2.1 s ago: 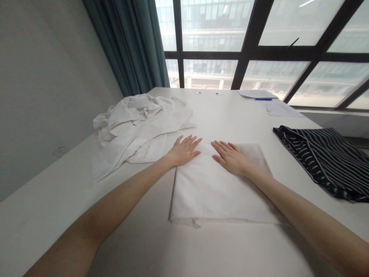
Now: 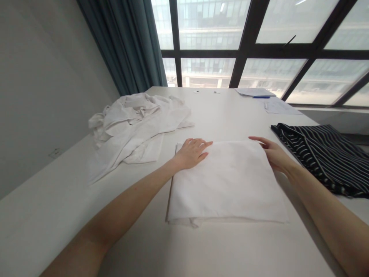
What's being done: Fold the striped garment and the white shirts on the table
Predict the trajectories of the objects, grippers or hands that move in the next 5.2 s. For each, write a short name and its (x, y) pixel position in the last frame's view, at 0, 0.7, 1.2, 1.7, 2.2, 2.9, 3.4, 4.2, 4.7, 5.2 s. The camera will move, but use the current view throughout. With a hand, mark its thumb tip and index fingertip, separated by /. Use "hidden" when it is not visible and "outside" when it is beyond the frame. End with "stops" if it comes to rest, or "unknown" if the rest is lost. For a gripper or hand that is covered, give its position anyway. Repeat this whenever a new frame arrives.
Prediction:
folded white shirt: (222, 177) (222, 183) (221, 183) (221, 183) (221, 183) (219, 187) (218, 189) stops
left hand: (207, 153)/(212, 144) (207, 159)/(215, 148) (207, 160)/(216, 149) (207, 161)/(211, 145) (191, 154)/(188, 142) (186, 146)/(183, 138) (187, 147)/(184, 141) (186, 147)/(186, 150) (187, 151)/(188, 151) (191, 156)/(190, 154)
right hand: (251, 149)/(248, 139) (250, 152)/(248, 148) (252, 140)/(244, 135) (232, 160)/(230, 148) (240, 165)/(238, 150) (205, 146)/(211, 153) (200, 147)/(205, 154) (197, 153)/(204, 155) (196, 158)/(203, 155) (196, 159)/(204, 158)

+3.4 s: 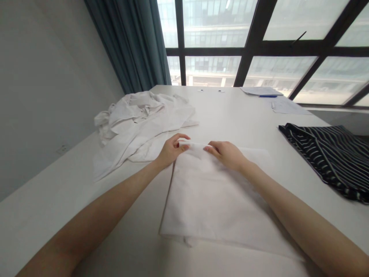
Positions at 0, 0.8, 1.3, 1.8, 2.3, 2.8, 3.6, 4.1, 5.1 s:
left hand: (192, 146)/(188, 141) (191, 146)/(191, 149) (192, 150)/(192, 150) (196, 156)/(195, 154) (197, 159)/(195, 156) (196, 156)/(198, 152) (193, 155)/(198, 154) (192, 146)/(195, 150) (194, 151)/(194, 149)
right hand: (205, 147)/(209, 154) (202, 153)/(209, 155) (201, 157)/(208, 155) (201, 159)/(209, 158) (201, 159)/(203, 156) (200, 158)/(203, 157) (201, 156)/(204, 160) (201, 154)/(206, 159) (199, 155)/(209, 158)

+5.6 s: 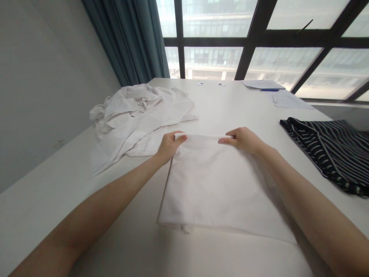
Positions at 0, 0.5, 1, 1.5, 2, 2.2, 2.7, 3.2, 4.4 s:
folded white shirt: (222, 182) (219, 178) (220, 169) (219, 168) (214, 164) (214, 164) (214, 164) (214, 164) (216, 160)
left hand: (189, 136)/(187, 137) (185, 133)/(185, 134) (181, 129)/(182, 132) (182, 130)/(180, 126) (198, 159)/(204, 152) (216, 198)/(218, 175) (211, 201)/(224, 196) (207, 198)/(222, 198) (214, 208)/(226, 208)
right hand: (217, 140)/(236, 143) (239, 145)/(251, 151) (241, 131)/(246, 137) (244, 133)/(243, 131) (230, 161)/(221, 152) (237, 201)/(224, 174) (256, 199)/(245, 198) (252, 198)/(247, 197) (262, 183)/(264, 183)

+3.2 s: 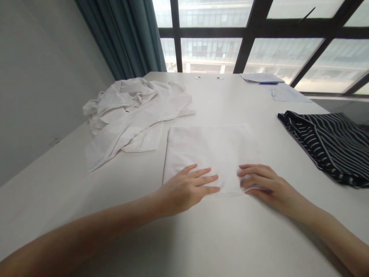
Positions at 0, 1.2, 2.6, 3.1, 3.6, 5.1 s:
left hand: (203, 191)/(218, 191) (210, 200)/(221, 200) (206, 203)/(221, 193) (206, 204)/(222, 198) (206, 205)/(223, 199) (202, 194)/(215, 175)
right hand: (247, 191)/(242, 190) (257, 176)/(260, 175) (261, 180)/(260, 179) (261, 176)/(261, 176) (243, 190)/(232, 190) (241, 186)/(234, 175)

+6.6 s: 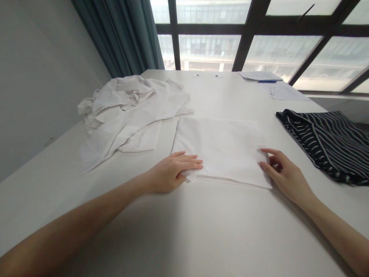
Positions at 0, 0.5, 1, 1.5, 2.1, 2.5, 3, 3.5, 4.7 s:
folded white shirt: (220, 148) (220, 148) (220, 148) (220, 148) (219, 150) (218, 150) (218, 151) (218, 151) (215, 154)
left hand: (179, 174)/(203, 169) (179, 172)/(192, 169) (179, 171)/(180, 171) (179, 170)/(181, 171) (173, 173)/(179, 176) (167, 175)/(175, 178) (172, 179)/(178, 177) (173, 175)/(175, 180) (181, 195)/(199, 195)
right hand: (259, 161)/(260, 152) (260, 161)/(259, 153) (262, 163)/(262, 153) (253, 173)/(250, 165) (255, 176)/(250, 167) (256, 178)/(250, 169) (255, 179)/(249, 170) (255, 176)/(251, 168) (264, 165)/(262, 161)

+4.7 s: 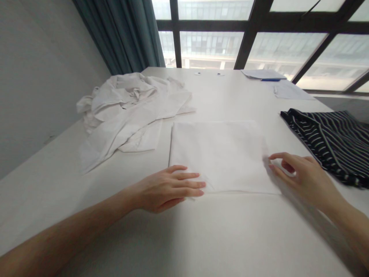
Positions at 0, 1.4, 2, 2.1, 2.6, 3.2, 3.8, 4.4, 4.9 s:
folded white shirt: (219, 154) (218, 157) (217, 162) (218, 164) (218, 164) (218, 164) (218, 164) (219, 167) (223, 176)
left hand: (184, 197)/(203, 197) (190, 201)/(212, 204) (191, 200)/(211, 203) (190, 184)/(205, 184) (214, 197)/(217, 159) (221, 148)/(220, 133) (193, 146)/(191, 128) (180, 131)/(180, 120) (187, 133)/(186, 126)
right hand: (270, 166)/(267, 162) (244, 199)/(240, 199) (239, 197)/(230, 171) (240, 200)/(230, 172) (230, 141)/(226, 133) (227, 146)/(224, 134) (243, 148)/(245, 134) (230, 131)/(230, 131) (230, 132)/(235, 133)

